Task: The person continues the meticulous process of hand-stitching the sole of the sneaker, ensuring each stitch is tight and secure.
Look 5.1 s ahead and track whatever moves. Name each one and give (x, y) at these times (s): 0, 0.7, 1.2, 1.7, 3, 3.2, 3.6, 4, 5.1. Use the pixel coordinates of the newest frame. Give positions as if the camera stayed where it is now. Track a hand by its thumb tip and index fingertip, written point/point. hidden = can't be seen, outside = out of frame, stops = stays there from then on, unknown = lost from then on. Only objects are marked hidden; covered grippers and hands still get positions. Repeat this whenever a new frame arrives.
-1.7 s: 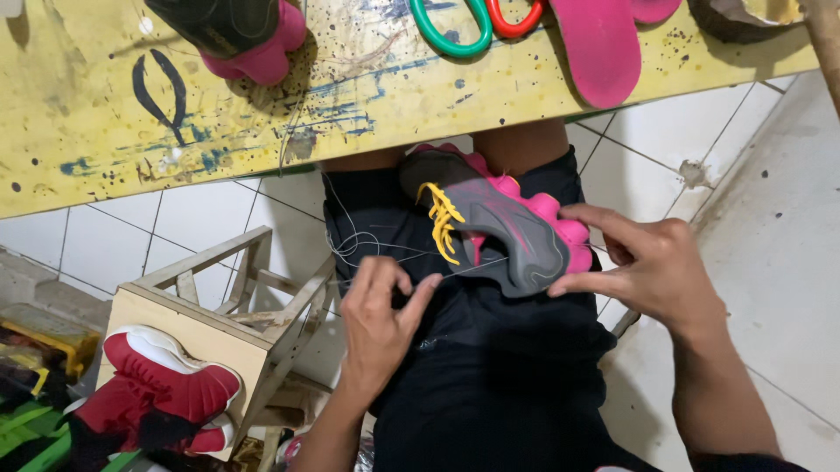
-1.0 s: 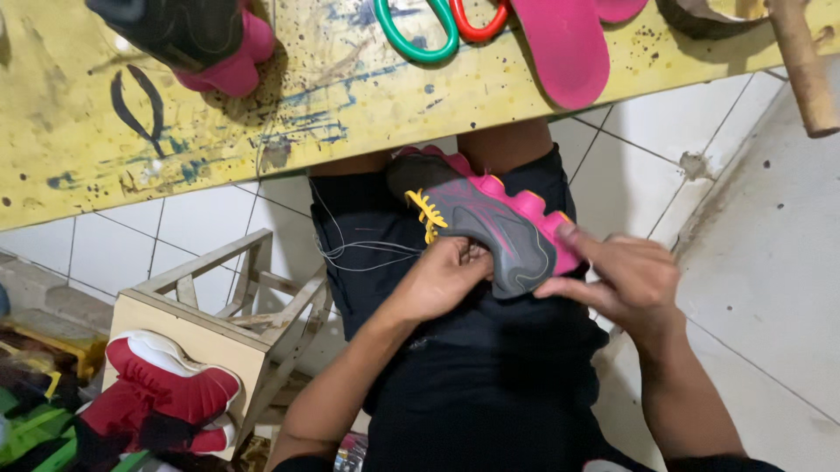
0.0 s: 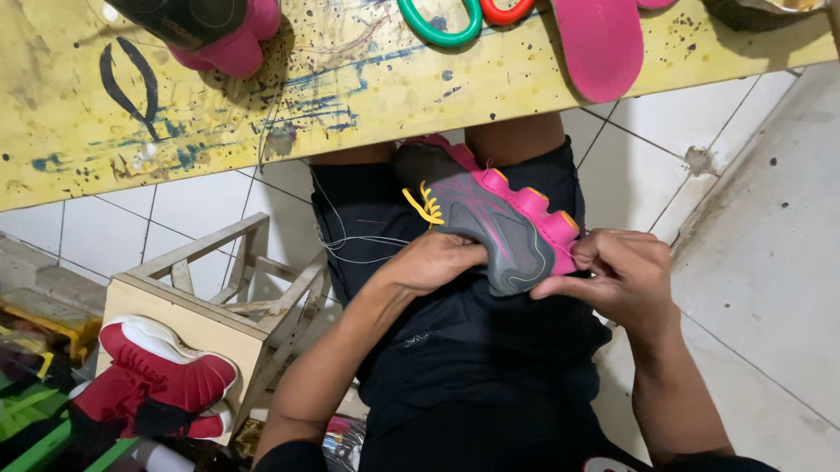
white stitching thread: (360, 243) (363, 246) (365, 247) (366, 247) (361, 243) (358, 242) (357, 240) (334, 245) (354, 248)
stitching awl: hidden (593, 252) (609, 317) (613, 312) (614, 292) (605, 290) (592, 278) (627, 250) hidden
left hand: (505, 249)/(520, 228) (505, 298)/(513, 274) (502, 297)/(513, 271) (504, 296)/(516, 271) (515, 297)/(524, 269) (520, 290)/(528, 267) (522, 287)/(527, 263) (484, 270)/(496, 261) (523, 272)/(538, 266)
right hand: (534, 282)/(586, 271) (603, 221)/(612, 215) (585, 303)/(569, 276) (589, 297)/(570, 276) (590, 290)/(569, 265) (588, 288)/(567, 268) (576, 269)/(581, 267) (598, 253)/(601, 256) (591, 269)/(589, 251)

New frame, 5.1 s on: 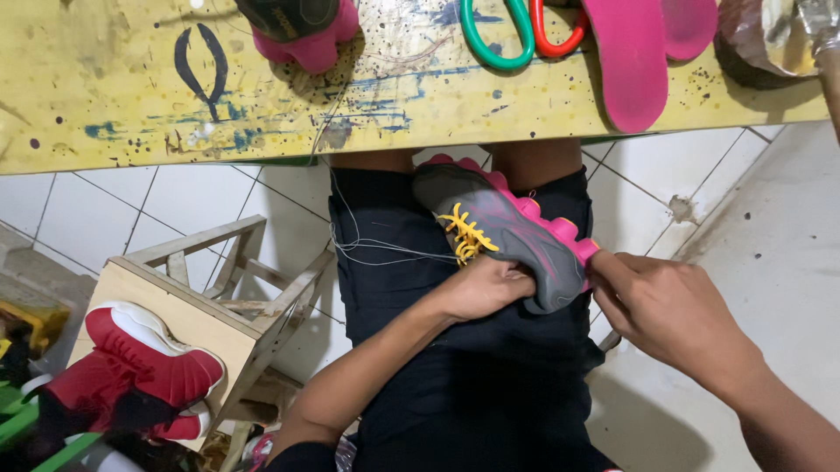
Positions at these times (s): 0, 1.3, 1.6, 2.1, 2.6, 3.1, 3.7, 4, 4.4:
gray and pink sneaker with yellow laces: (509, 233) (512, 228) (516, 229) (515, 229) (513, 232) (513, 227) (520, 224) (523, 220) (515, 223)
white stitching thread: (375, 248) (384, 246) (386, 246) (385, 247) (381, 249) (383, 247) (389, 244) (396, 242) (400, 236)
left hand: (536, 285)/(551, 280) (525, 262)/(526, 262) (529, 264)/(539, 259) (525, 263)/(534, 255) (524, 267)/(536, 258) (528, 253)/(538, 245) (533, 252)/(543, 237) (519, 258)/(518, 272) (491, 259)/(473, 292)
right hand: (603, 285)/(602, 268) (639, 284)/(633, 298) (645, 326)/(620, 272) (606, 265)/(600, 238) (618, 252)/(604, 262) (606, 331)/(601, 332) (638, 272)/(637, 237) (573, 252)/(616, 262) (568, 255)/(635, 281)

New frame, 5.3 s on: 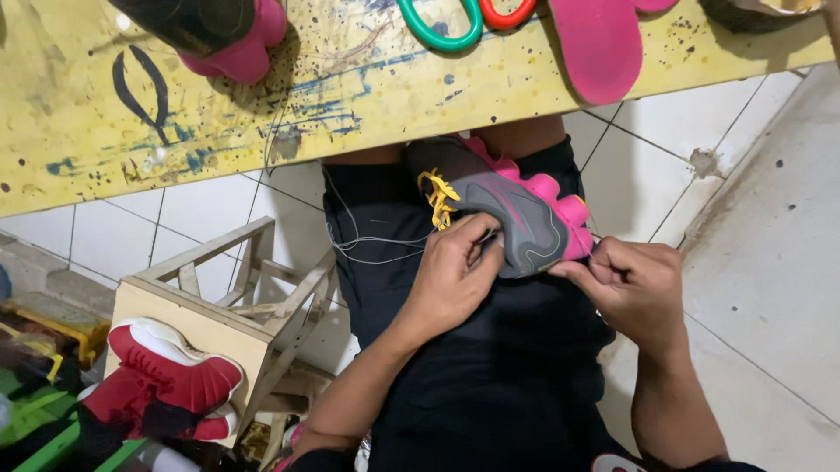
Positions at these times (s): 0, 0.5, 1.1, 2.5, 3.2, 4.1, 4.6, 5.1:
gray and pink sneaker with yellow laces: (504, 207) (505, 215) (502, 218) (500, 220) (497, 220) (493, 220) (487, 214) (486, 213)
stitching awl: hidden hidden hidden (657, 312) (625, 307) (604, 290) (592, 274) (574, 274)
left hand: (503, 241)/(504, 242) (478, 258)/(469, 283) (515, 263)/(523, 254) (506, 262)/(523, 253) (502, 261)/(522, 251) (512, 259)/(527, 248) (516, 261)/(528, 256) (510, 262)/(523, 256)
right hand: (551, 267)/(623, 288) (541, 269)/(563, 291) (556, 273)/(593, 275) (634, 282)/(617, 289) (594, 288)/(574, 266) (585, 280)/(572, 262) (574, 264)/(574, 257) (560, 259)/(571, 258)

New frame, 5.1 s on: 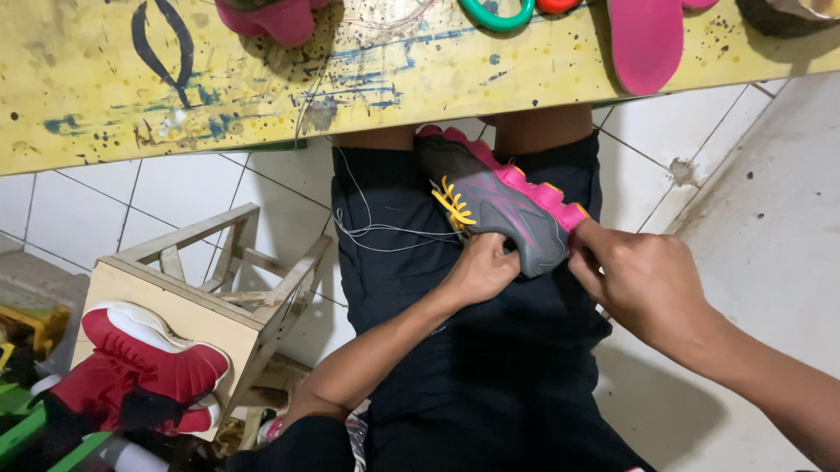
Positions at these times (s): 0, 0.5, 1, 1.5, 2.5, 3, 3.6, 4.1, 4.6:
gray and pink sneaker with yellow laces: (505, 202) (535, 232) (527, 220) (525, 215) (523, 217) (529, 216) stops
white stitching thread: (378, 231) (377, 240) (378, 239) (379, 235) (379, 236) (385, 233) (396, 229) stops
stitching awl: (593, 264) (678, 254) hidden hidden hidden hidden (654, 301) (692, 268) (688, 248)
left hand: (528, 251)/(539, 246) (565, 289)/(549, 287) (544, 283)/(537, 290) (557, 266)/(554, 268) (564, 282)/(572, 265) (573, 268)/(583, 242) (555, 243)/(537, 258) (557, 245)/(551, 261) (543, 236)/(549, 253)
right hand: (580, 249)/(591, 249) (652, 261)/(658, 257) (640, 242)/(642, 248) (668, 257)/(638, 246) (666, 263)/(638, 243) (648, 228)/(638, 234) (666, 239)/(655, 254) (686, 252)/(703, 284) (635, 234)/(639, 208)

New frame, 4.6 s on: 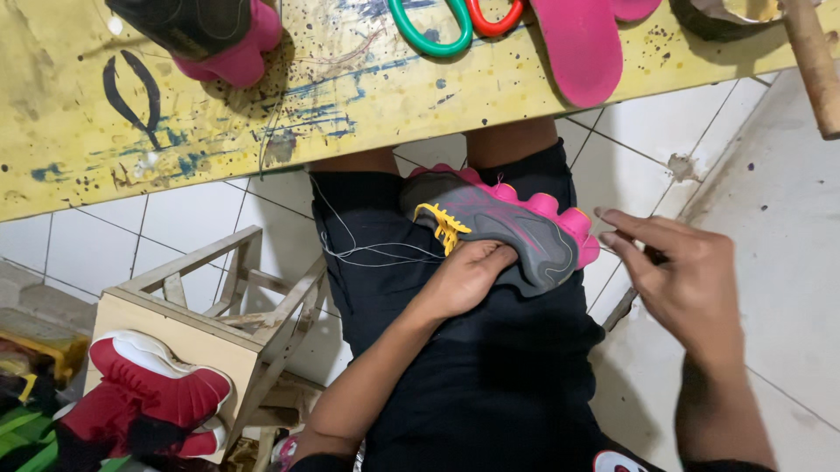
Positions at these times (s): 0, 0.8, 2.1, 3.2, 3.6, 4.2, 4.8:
stitching awl: (652, 254) (613, 316) hidden hidden (594, 292) (623, 270) (630, 316)
left hand: (516, 247)/(524, 264) (507, 244)/(514, 262) (433, 303)/(449, 335) (516, 279)/(526, 273) stops
right hand: (600, 242)/(602, 216) (601, 302)/(608, 311) (548, 283)/(576, 207) (544, 297)/(591, 296) (541, 299)/(587, 287) (653, 213)/(668, 210) (600, 297)/(588, 273)

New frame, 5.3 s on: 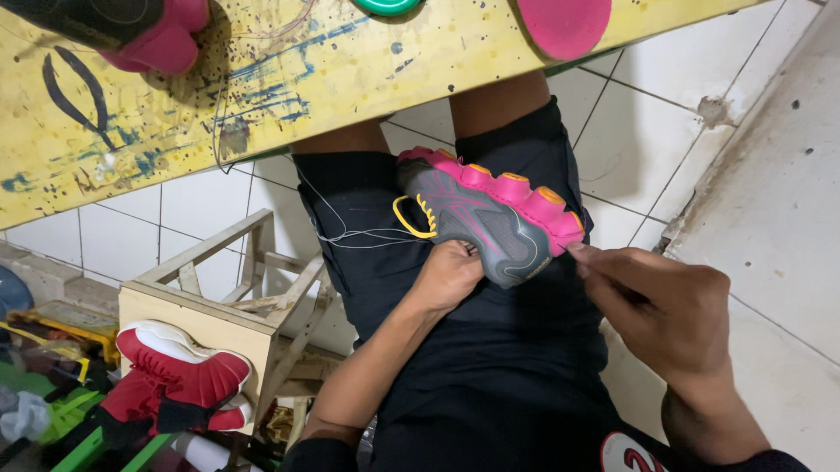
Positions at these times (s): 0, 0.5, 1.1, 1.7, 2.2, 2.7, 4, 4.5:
stitching awl: (622, 290) (624, 280) (622, 274) (592, 255) (578, 244) hidden hidden hidden
left hand: (507, 255)/(517, 246) (508, 254)/(518, 247) (515, 255)/(525, 249) (526, 249)/(535, 245) (525, 248)/(534, 246) (507, 261)/(512, 268) (513, 254)/(507, 275) (521, 241)/(519, 251)
right hand: (588, 269)/(579, 256) (593, 267)/(578, 255) (601, 259)/(590, 258) (592, 239)/(595, 251) (569, 239)/(576, 224) (584, 256)/(583, 233) (607, 242)/(564, 211) (696, 197)/(709, 172)

